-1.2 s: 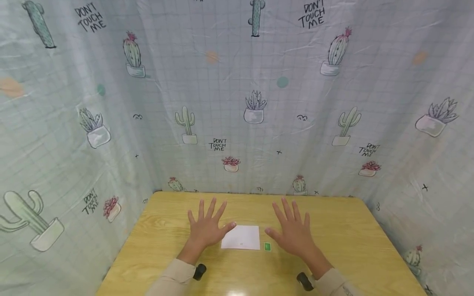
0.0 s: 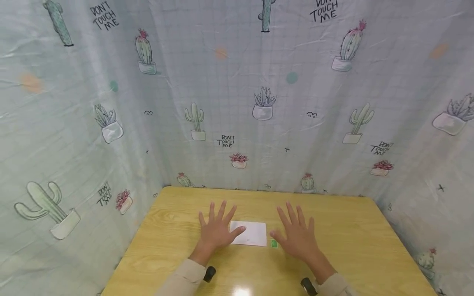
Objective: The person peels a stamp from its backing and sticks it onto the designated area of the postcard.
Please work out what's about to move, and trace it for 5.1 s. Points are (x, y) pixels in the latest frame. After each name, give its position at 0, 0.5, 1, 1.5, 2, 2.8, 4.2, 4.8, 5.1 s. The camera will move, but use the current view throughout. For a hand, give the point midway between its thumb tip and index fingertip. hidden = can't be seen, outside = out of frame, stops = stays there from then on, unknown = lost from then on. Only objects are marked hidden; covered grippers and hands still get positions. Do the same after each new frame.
right hand: (273, 222) (271, 225) (271, 230) (273, 233) (274, 233) (275, 235) (275, 243) stops

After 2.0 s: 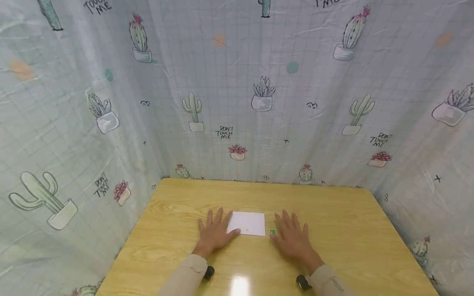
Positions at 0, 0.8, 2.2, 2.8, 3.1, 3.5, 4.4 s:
small green stamp: (273, 233) (273, 233) (273, 233) (272, 234) (273, 233) (277, 231) (278, 224)
right hand: (273, 224) (273, 226) (273, 233) (273, 234) (274, 231) (279, 229) (279, 223)

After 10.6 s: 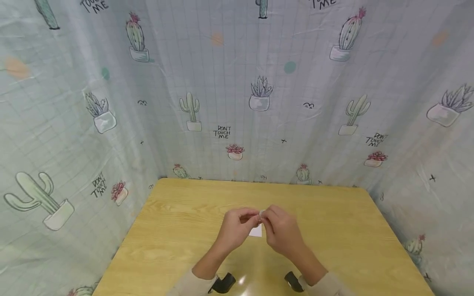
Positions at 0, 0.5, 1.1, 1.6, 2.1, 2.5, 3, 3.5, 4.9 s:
small white stamp backing paper: (261, 214) (263, 212) (260, 214) (264, 216) (268, 217) (277, 217) (290, 221) (303, 225) hidden
right hand: (261, 219) (262, 219) (262, 218) (266, 218) (270, 219) (278, 220) (292, 224) (304, 226) (284, 223)

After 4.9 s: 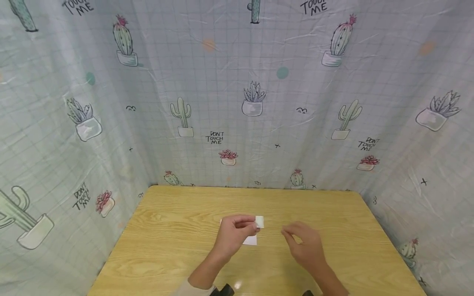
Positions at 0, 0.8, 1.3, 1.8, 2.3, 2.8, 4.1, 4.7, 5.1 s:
left hand: (256, 223) (259, 223) (260, 227) (261, 228) (258, 219) (254, 215) (225, 232) stops
right hand: (280, 231) (265, 229) (265, 229) (264, 229) (261, 220) (256, 215) (256, 217) (255, 222) (254, 223)

